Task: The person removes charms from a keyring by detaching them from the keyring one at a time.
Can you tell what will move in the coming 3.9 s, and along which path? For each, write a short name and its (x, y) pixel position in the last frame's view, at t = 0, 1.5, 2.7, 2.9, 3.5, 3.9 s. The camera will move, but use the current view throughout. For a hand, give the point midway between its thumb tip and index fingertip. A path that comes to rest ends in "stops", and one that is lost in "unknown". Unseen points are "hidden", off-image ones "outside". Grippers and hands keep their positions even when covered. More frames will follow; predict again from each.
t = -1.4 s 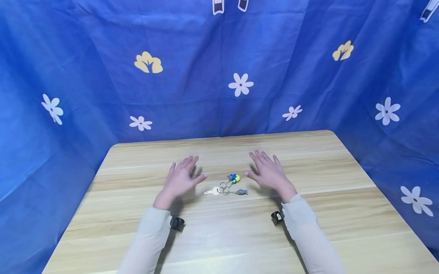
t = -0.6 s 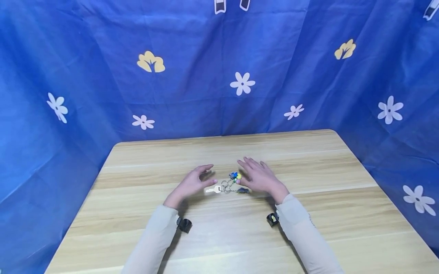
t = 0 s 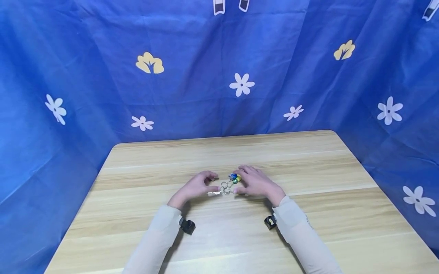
left hand: (208, 183) (208, 193) (208, 193) (208, 193) (210, 189) (212, 187)

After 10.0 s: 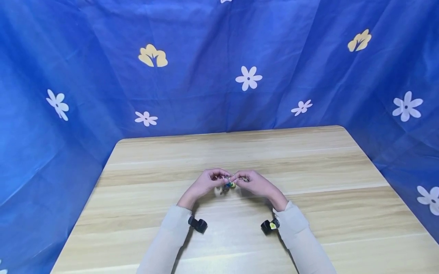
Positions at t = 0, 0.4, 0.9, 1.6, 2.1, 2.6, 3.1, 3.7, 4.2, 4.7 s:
keyring with silver key and colorful charm: (228, 183) (228, 183) (223, 183) (220, 182) (220, 182) (220, 181) (219, 182) (220, 183) (219, 185) (222, 186)

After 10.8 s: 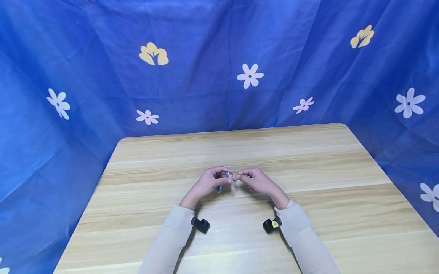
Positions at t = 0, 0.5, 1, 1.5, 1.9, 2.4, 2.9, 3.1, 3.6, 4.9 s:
keyring with silver key and colorful charm: (224, 179) (225, 180) (224, 180) (224, 179) (224, 179) (222, 177) (222, 176) (221, 176) (222, 174) (218, 172)
left hand: (221, 177) (221, 180) (220, 180) (220, 178) (219, 176) (218, 175) (219, 175) (218, 175) (217, 175) (214, 170)
right hand: (225, 179) (224, 180) (225, 180) (225, 179) (225, 178) (225, 178) (224, 180) (223, 180) (222, 181) (232, 172)

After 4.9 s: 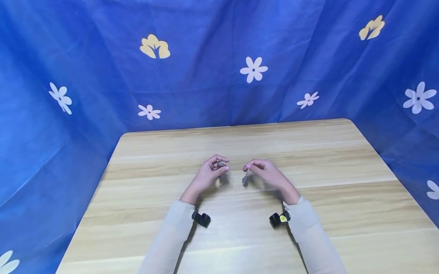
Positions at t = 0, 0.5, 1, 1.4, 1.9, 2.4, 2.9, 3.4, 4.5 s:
small gray-blue charm with ring: (245, 180) (255, 176) (257, 168) (250, 165) stops
right hand: (235, 169) (243, 163) (244, 159) (240, 154) (238, 153) (238, 151) (247, 150) (249, 153) (238, 160)

